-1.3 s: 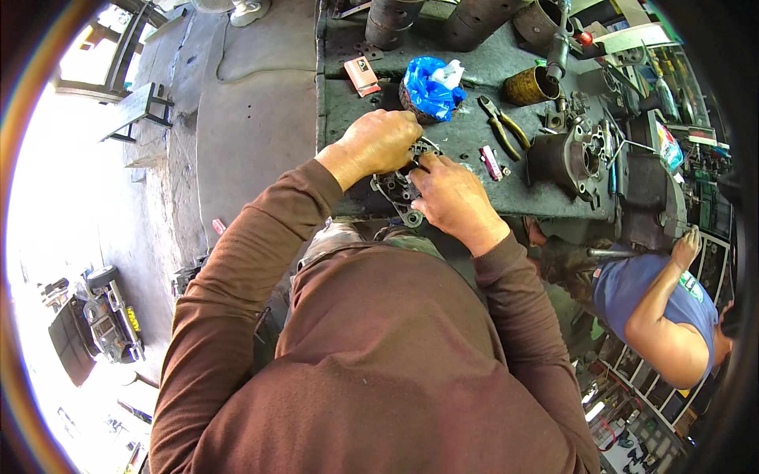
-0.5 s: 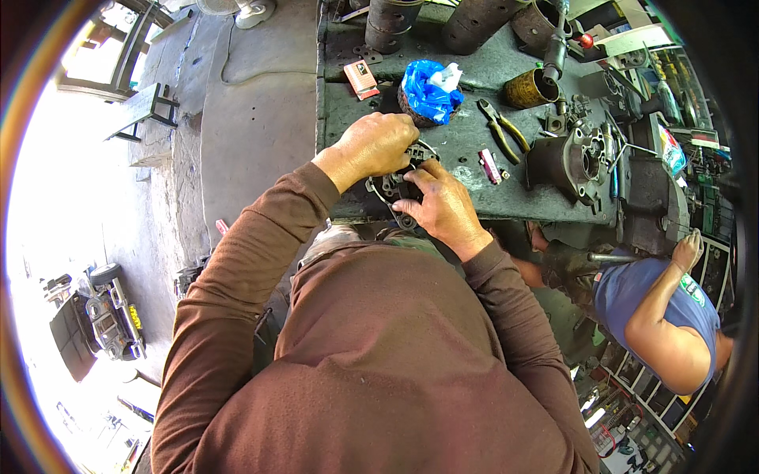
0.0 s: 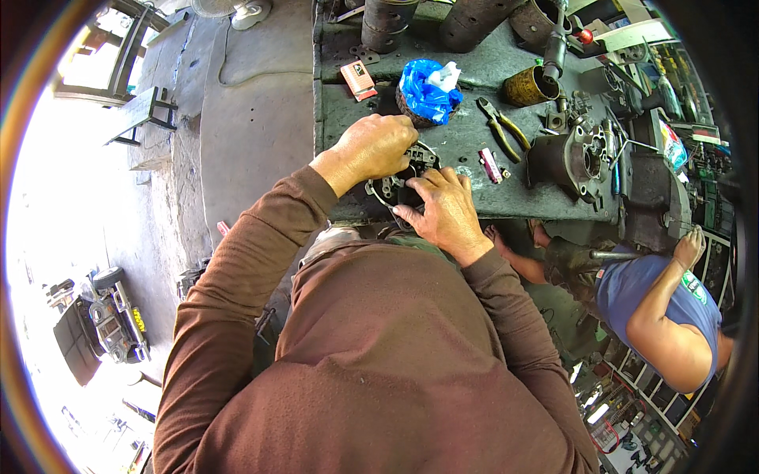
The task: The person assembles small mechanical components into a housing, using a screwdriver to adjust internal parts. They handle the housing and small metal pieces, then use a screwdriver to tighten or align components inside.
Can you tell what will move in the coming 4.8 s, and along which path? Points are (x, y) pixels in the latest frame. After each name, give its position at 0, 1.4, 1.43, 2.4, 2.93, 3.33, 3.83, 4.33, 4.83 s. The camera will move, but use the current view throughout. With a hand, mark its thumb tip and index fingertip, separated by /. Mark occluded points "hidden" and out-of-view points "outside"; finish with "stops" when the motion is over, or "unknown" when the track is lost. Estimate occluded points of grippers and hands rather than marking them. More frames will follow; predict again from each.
left hand: (401, 157)/(404, 144) (397, 162)/(401, 148) (397, 161)/(400, 148) (400, 160)/(401, 146) (400, 160)/(400, 147) (381, 170)/(375, 152) (391, 215)/(381, 170) (385, 189)/(370, 171) (388, 169)/(374, 165)
right hand: (400, 207)/(411, 185) (408, 193)/(408, 185) (407, 192)/(408, 184) (412, 192)/(408, 183) (401, 195)/(420, 173) (444, 199)/(449, 188) (416, 191)/(428, 163) (421, 180)/(428, 164) (442, 195)/(439, 177)

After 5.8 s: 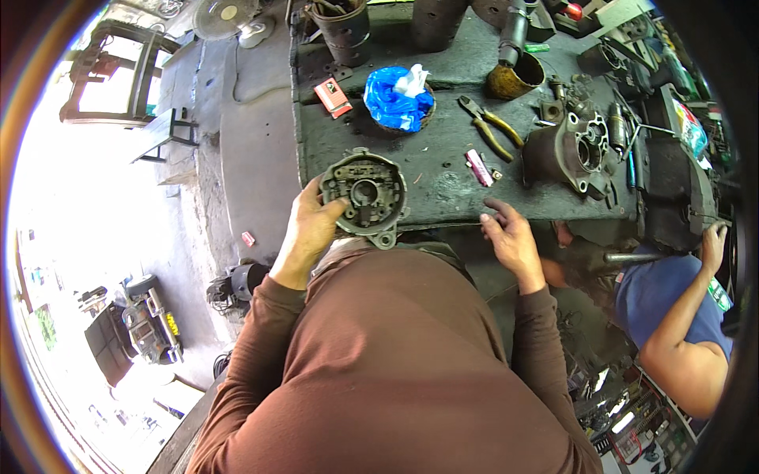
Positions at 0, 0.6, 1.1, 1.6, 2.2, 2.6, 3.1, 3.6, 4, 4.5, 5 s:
round metal alternator housing: (364, 193) (398, 212) (384, 222) (368, 216) (383, 200) (393, 195) (400, 205) (428, 229) (449, 277) (530, 355) (564, 391)
left hand: (343, 199)/(341, 175) (379, 217)/(370, 189) (365, 228)/(357, 199) (349, 227)/(340, 202) (363, 211)/(356, 187) (368, 207)/(359, 182) (388, 226)/(382, 198) (402, 245)/(406, 208) (427, 284)/(438, 235) (518, 362)/(544, 325) (560, 393)/(581, 371)
right hand: (479, 217)/(484, 203) (474, 223)/(475, 209) (453, 165)/(454, 157) (376, 247)/(373, 237) (385, 231)/(381, 225) (393, 218)/(394, 218) (407, 224)/(409, 211) (476, 253)/(493, 252) (489, 339)/(495, 341) (521, 384)/(519, 382) (552, 406)/(559, 401)

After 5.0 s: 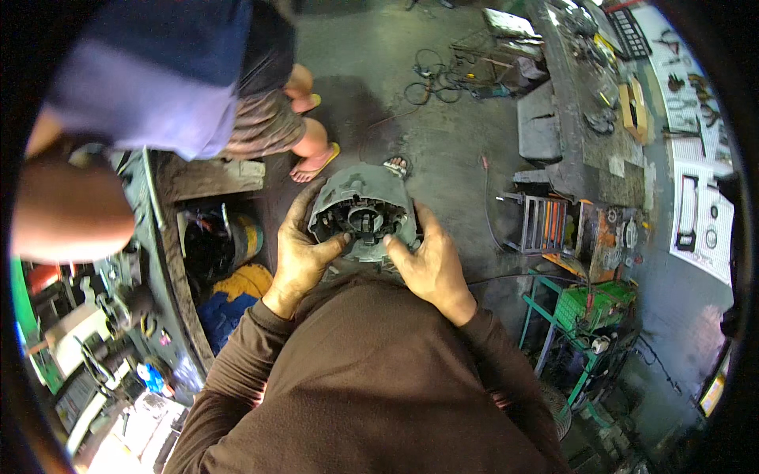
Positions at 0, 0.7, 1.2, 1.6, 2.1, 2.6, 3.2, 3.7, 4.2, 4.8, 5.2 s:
round metal alternator housing: (364, 213) (511, 73) (509, 54) (462, 20) outside outside outside outside outside outside outside
left hand: (348, 240)/(324, 182) (500, 92)/(474, 48) (512, 72)/(472, 42) (460, 29)/(427, 19) outside outside outside outside outside outside outside
right hand: (388, 242)/(410, 198) (540, 94)/(549, 74) (534, 64)/(533, 50) (487, 20)/(481, 22) outside outside outside outside outside outside outside/(173, 2)

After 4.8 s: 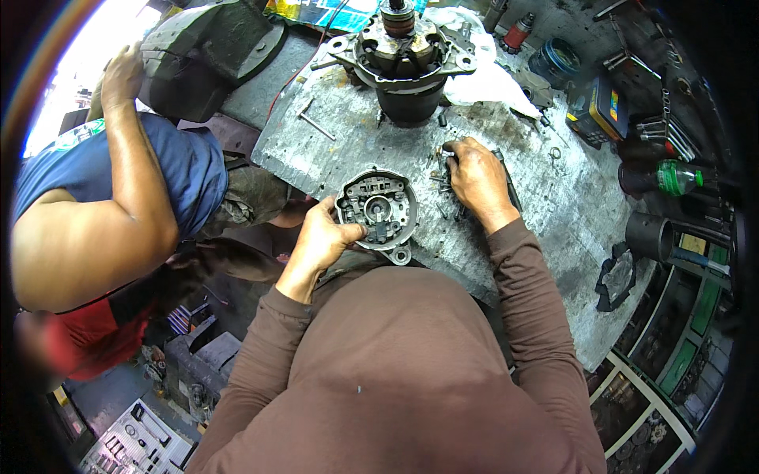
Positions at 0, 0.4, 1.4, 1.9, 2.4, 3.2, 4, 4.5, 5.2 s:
round metal alternator housing: (377, 210) (377, 204) (309, 211) (370, 207) (377, 204) (369, 204) stops
small silver screw: hidden hidden hidden (415, 189) (404, 189) (395, 188) (447, 150) hidden hidden
left hand: (363, 230)/(354, 201) (360, 221)/(356, 198) (301, 230)/(296, 197) (347, 220)/(345, 194) (354, 214)/(347, 190) (347, 216)/(343, 193) stops
right hand: (452, 158)/(448, 148) (439, 159)/(430, 146) (406, 188)/(406, 176) (423, 192)/(421, 182) (409, 197)/(413, 189) (395, 196)/(398, 187) (446, 156)/(447, 146) (438, 158)/(445, 152) (486, 154)/(486, 147)

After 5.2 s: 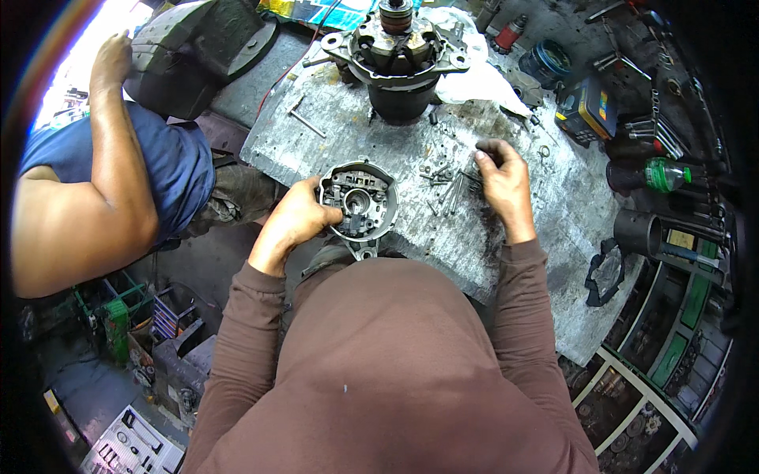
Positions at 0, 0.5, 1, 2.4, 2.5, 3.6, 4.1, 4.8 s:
right hand: (476, 152)/(476, 145) (490, 184)/(490, 174) (454, 181)/(452, 171) (437, 189)/(438, 179) (437, 190)/(439, 181) (437, 201)/(436, 193) (453, 191)/(453, 183) (461, 225)/(474, 218)

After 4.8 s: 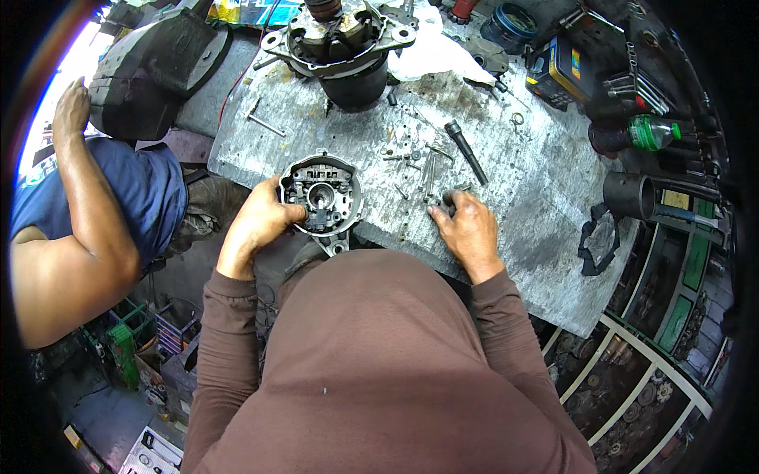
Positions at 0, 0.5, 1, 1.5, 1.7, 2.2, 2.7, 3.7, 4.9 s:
round metal alternator housing: (321, 197) (325, 196) (327, 195) (327, 195) (324, 194) (321, 200) (326, 200) (326, 199) (333, 185)
short dark screw: (432, 199) (399, 196) (347, 207) (344, 211) hidden hidden hidden hidden hidden
short dark screw: hidden hidden hidden hidden hidden hidden (470, 196) (329, 221) hidden
left hand: (302, 212)/(301, 188) (305, 211)/(301, 190) (307, 208)/(302, 191) (307, 208)/(301, 188) (306, 207)/(300, 186) (305, 217)/(295, 182) (306, 215)/(295, 181) (305, 200)/(290, 181) (309, 195)/(295, 178)
right hand: (437, 205)/(450, 197) (405, 199)/(403, 193) (352, 215)/(349, 203) (351, 222)/(353, 209) (351, 216)/(352, 208) (353, 214)/(361, 213) (464, 203)/(474, 200) (338, 226)/(336, 212) (324, 228)/(325, 222)

